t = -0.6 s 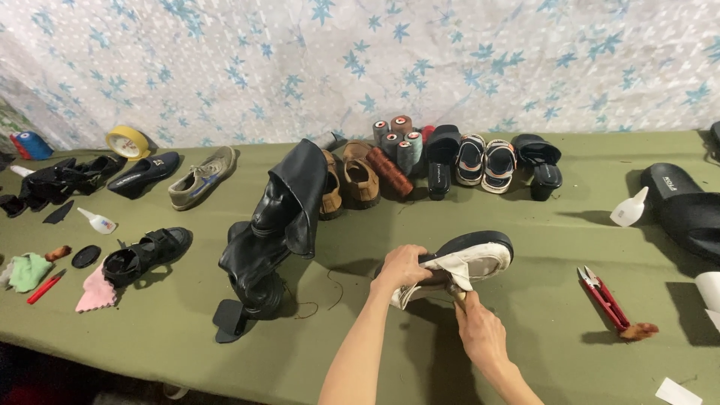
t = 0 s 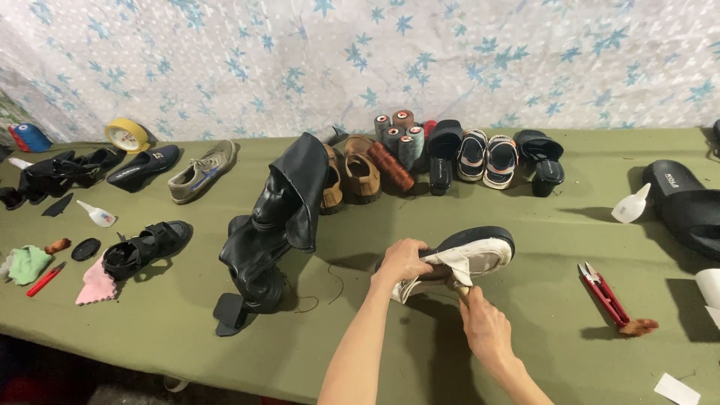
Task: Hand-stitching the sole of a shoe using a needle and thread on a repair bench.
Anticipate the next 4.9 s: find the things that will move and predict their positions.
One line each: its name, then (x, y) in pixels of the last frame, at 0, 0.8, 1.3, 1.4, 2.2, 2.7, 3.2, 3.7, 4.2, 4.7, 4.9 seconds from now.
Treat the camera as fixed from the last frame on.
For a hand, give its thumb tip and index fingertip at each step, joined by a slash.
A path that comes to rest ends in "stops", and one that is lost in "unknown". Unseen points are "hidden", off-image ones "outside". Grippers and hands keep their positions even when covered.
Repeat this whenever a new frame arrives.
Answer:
right hand: (462, 302)/(475, 309) (459, 306)/(470, 313) (464, 306)/(477, 314) (462, 306)/(474, 315) (464, 307)/(478, 315) (457, 296)/(459, 314) (456, 302)/(462, 315) (464, 307)/(477, 316) (462, 308)/(475, 321) (466, 296)/(468, 309) (465, 308)/(480, 316)

